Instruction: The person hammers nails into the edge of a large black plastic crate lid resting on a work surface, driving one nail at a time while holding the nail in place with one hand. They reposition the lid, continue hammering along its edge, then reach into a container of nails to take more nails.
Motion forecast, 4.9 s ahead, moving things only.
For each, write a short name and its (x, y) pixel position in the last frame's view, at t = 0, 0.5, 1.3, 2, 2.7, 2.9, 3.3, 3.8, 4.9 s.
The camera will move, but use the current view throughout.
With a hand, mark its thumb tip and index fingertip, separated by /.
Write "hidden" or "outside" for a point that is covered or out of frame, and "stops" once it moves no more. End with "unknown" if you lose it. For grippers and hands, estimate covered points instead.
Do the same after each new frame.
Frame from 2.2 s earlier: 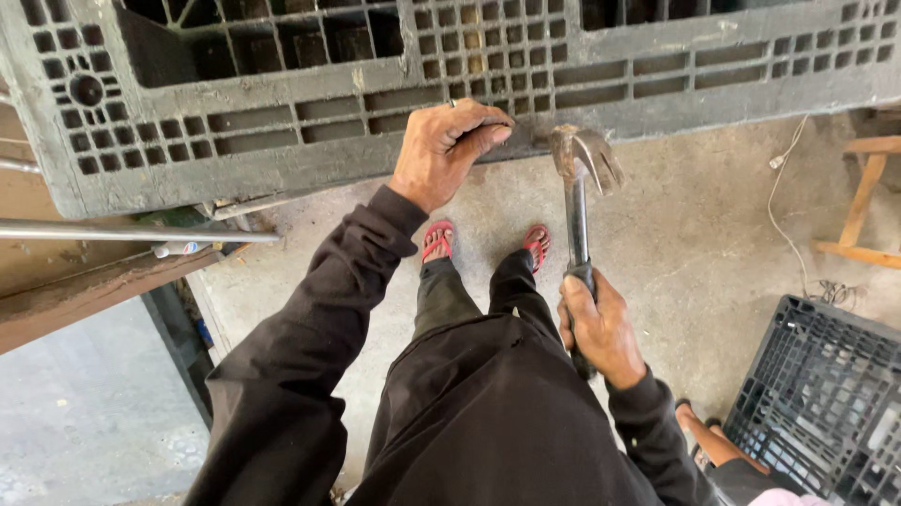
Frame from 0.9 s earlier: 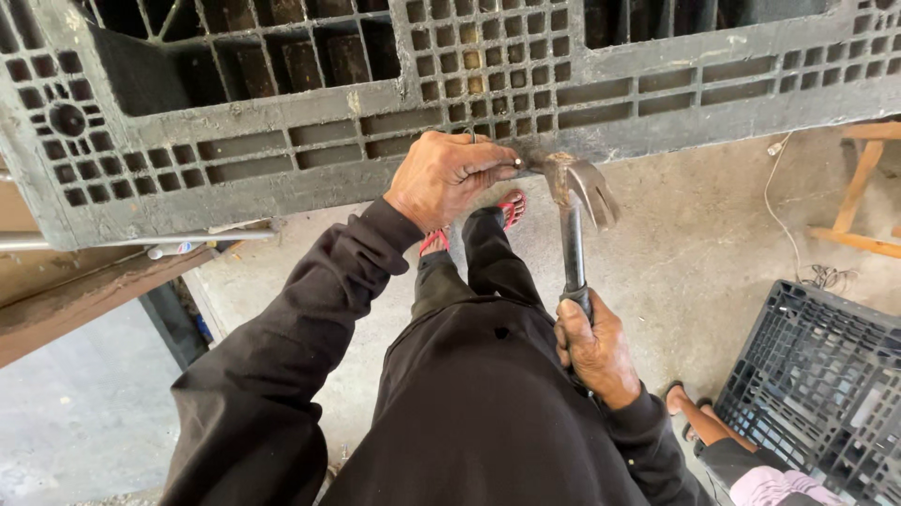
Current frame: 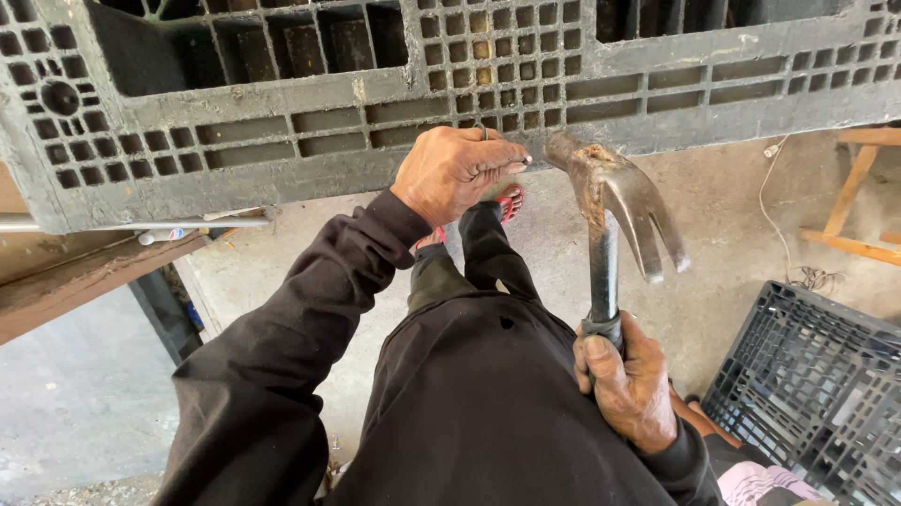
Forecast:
claw hammer with black grip: (602, 267) (664, 304) (649, 302) (801, 346) (615, 248) (660, 250) (630, 264) (633, 215) (688, 206)
bunch of steel nails: hidden hidden hidden (469, 108) (437, 89) (438, 86) (442, 125) (477, 259) (418, 116)
left hand: (520, 178)/(524, 154) (513, 179)/(528, 160) (516, 179)/(530, 162) (492, 111)/(509, 83) (456, 69)/(449, 51) (452, 73)/(449, 53) (434, 87)/(453, 78) (462, 222)/(479, 200) (390, 80)/(426, 71)
right hand: (594, 341)/(583, 338) (614, 363)/(601, 351) (601, 342)/(595, 340) (663, 362)/(650, 338) (636, 320)/(621, 325) (653, 324)/(635, 330) (621, 362)/(631, 307) (605, 302)/(602, 253) (800, 302)/(710, 233)

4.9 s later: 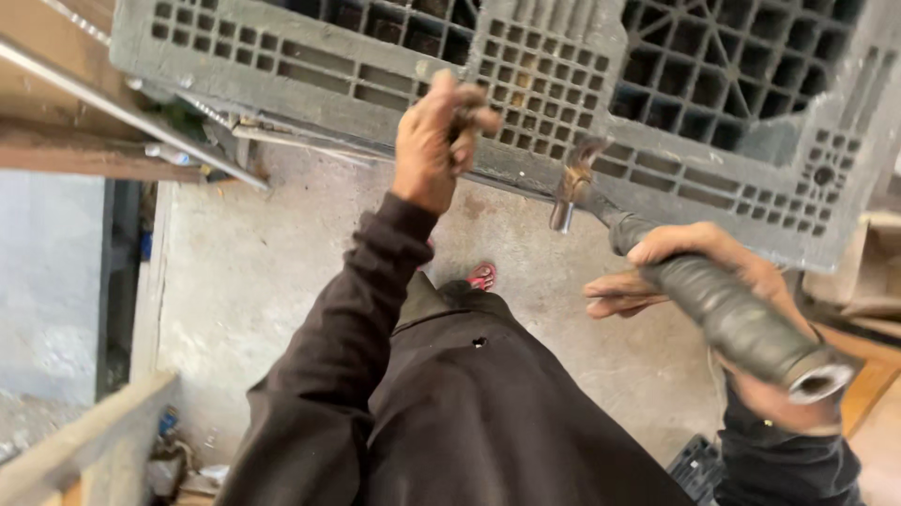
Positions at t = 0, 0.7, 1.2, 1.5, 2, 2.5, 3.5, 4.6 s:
claw hammer with black grip: (633, 236) (545, 84) (440, 93) (617, 148) (609, 143) (648, 180) (684, 206) (539, 270)
steel nail: hidden hidden hidden hidden hidden hidden (550, 177) (516, 197)
bunch of steel nails: (458, 126) (458, 66) hidden hidden hidden hidden hidden hidden
left hand: (449, 91)/(477, 98) (472, 55)/(467, 36) (461, 60)/(454, 49) (474, 52)/(471, 45) (470, 54)/(468, 50) (475, 61)/(473, 51) (548, 188)/(547, 170) (509, 207)/(515, 200)
right hand: (692, 324)/(645, 268) (485, 116)/(505, 101) (433, 138)/(456, 90) (736, 174)/(710, 129) (704, 161)/(690, 128) (791, 209)/(755, 198) (837, 254)/(809, 251) (480, 327)/(524, 330)

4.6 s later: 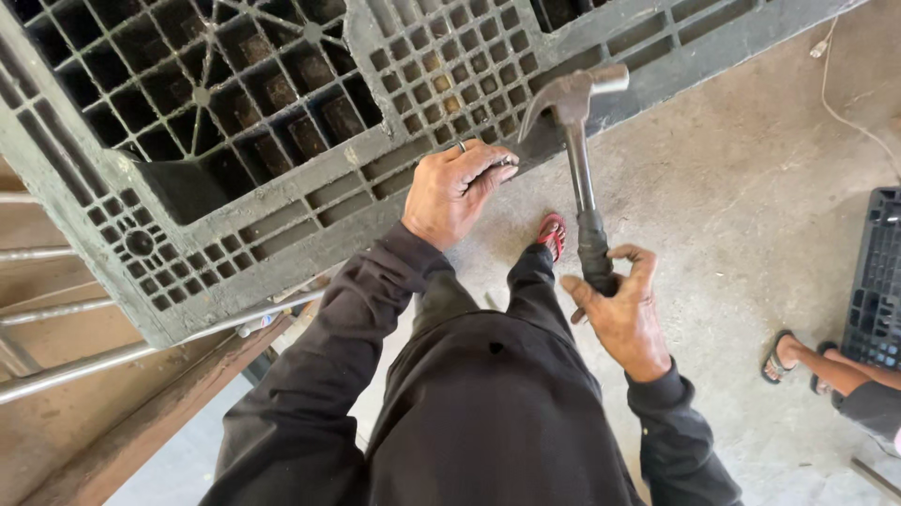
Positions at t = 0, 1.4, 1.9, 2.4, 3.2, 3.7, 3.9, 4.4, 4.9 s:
claw hammer with black grip: (583, 190) (599, 270) (601, 281) (626, 288) (600, 264) (639, 272) (711, 295) (663, 242) (599, 247)
steel nail: (507, 163) (514, 162) (527, 170) stops
bunch of steel nails: hidden hidden hidden hidden hidden hidden (470, 128) (501, 180) hidden
left hand: (508, 171)/(509, 159) (508, 171)/(513, 154) (511, 183)/(525, 164) (509, 185)/(526, 164) (511, 182)/(525, 160) (514, 168)/(528, 145) (474, 130)/(474, 94) (514, 178)/(523, 152) (528, 178)/(508, 163)
right hand: (570, 284)/(612, 253) (589, 340)/(591, 336) (597, 346)/(592, 338) (615, 341)/(605, 335) (608, 342)/(604, 335) (638, 341)/(630, 343) (653, 339)/(643, 323) (661, 315)/(645, 318) (604, 296)/(589, 310)

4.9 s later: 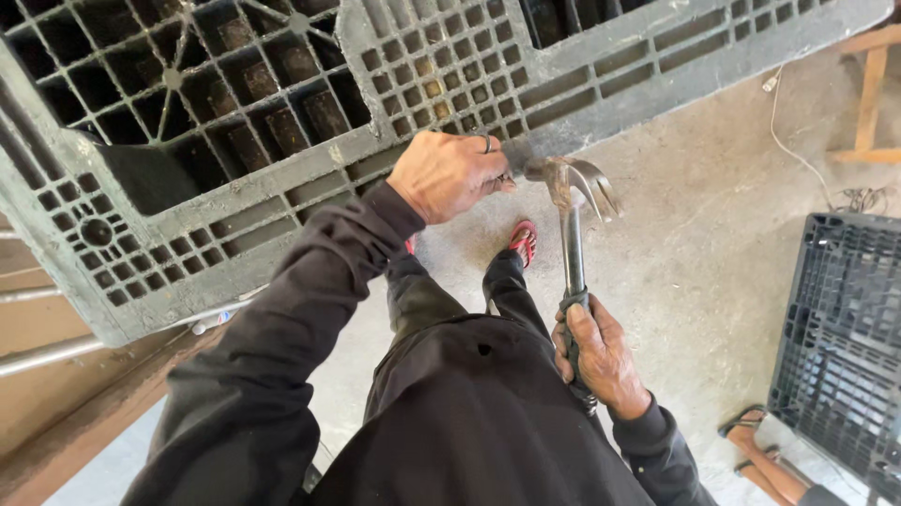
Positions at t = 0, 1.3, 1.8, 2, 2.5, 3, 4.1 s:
claw hammer with black grip: (573, 260) (644, 169) (343, 180) (394, 177) (636, 116) (670, 117) (570, 178)
steel nail: (507, 177) hidden hidden hidden (507, 190) (525, 158) (483, 176)
bunch of steel nails: hidden (380, 102) (403, 110) (413, 114) (436, 122) hidden hidden
left hand: (511, 190)/(491, 174) (393, 93)/(393, 81) (410, 98)/(403, 95) (424, 90)/(418, 95) (461, 109)/(457, 107) (517, 172)/(522, 156) (484, 183)/(484, 170)
right hand: (576, 307)/(560, 319) (635, 159)/(648, 129) (373, 215)/(351, 180) (388, 230)/(376, 159) (726, 36)/(756, 6) (800, 158)/(792, 114) (551, 243)/(562, 233)

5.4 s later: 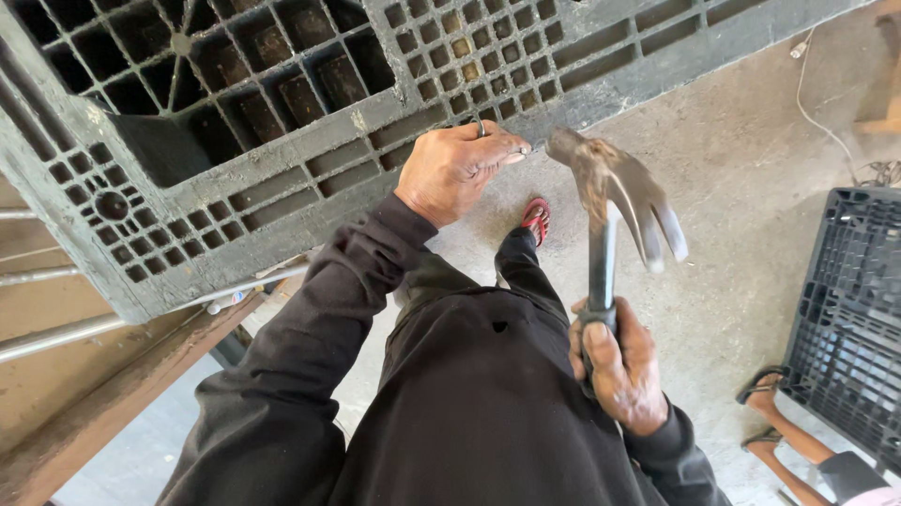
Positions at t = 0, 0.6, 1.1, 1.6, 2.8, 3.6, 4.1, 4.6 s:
claw hammer with black grip: (601, 260) (612, 270) (606, 254) (650, 296) (798, 352) (697, 205) (629, 231) (598, 211)
bunch of steel nails: hidden hidden hidden hidden (433, 89) (432, 85) (423, 101) (414, 116)
left hand: (507, 163)/(525, 145) (514, 162)/(532, 146) (518, 163)/(530, 149) (519, 161)/(527, 146) (449, 77)/(426, 60) (445, 77)/(434, 64) (440, 63)/(432, 70) (458, 100)/(453, 100)
right hand: (593, 321)/(577, 309) (607, 334)/(600, 327) (604, 329)/(596, 330) (626, 339)/(614, 320) outside (672, 295)/(656, 305) (614, 291)/(599, 302) (591, 279)/(583, 280)

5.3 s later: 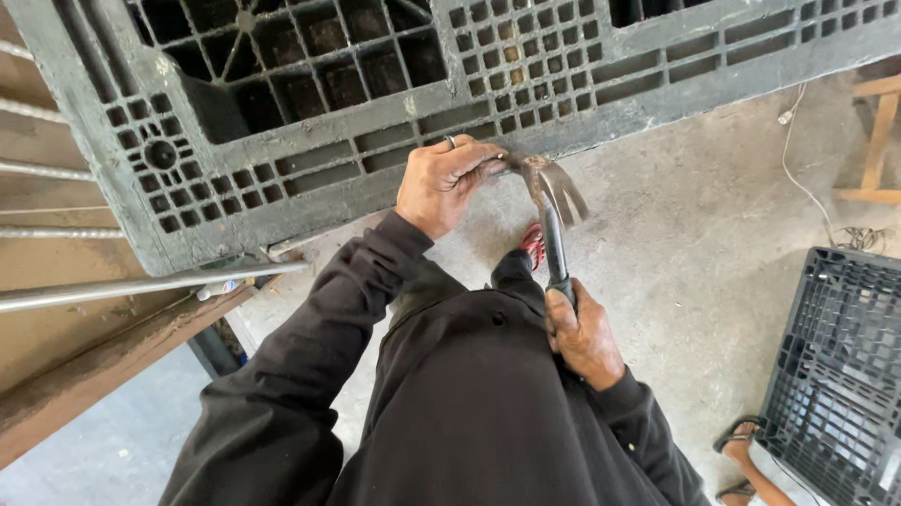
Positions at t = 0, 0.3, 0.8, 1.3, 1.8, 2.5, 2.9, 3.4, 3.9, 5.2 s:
claw hammer with black grip: (553, 246) (575, 255) (631, 308) (591, 270) (590, 251) (777, 388) (858, 393) outside (592, 231) (477, 221)
bunch of steel nails: hidden hidden hidden hidden (415, 119) (422, 111) (420, 106) (414, 106) (415, 100) (352, 274)
left hand: (496, 168)/(498, 152) (501, 171)/(502, 155) (503, 177)/(509, 161) (501, 179)/(510, 161) (422, 102)/(412, 67) (426, 97)/(418, 70) (428, 98)/(420, 72) (425, 93)/(414, 72) (421, 78)/(424, 70) (343, 245)/(357, 239)
right hand: (553, 294)/(551, 307) (570, 313)/(562, 321) (592, 341)/(580, 334) (584, 326)/(577, 338) (607, 301)/(595, 311) (803, 363)/(716, 334) (837, 319)/(767, 313) (818, 282)/(783, 284) (588, 274)/(586, 284) (491, 271)/(492, 276)

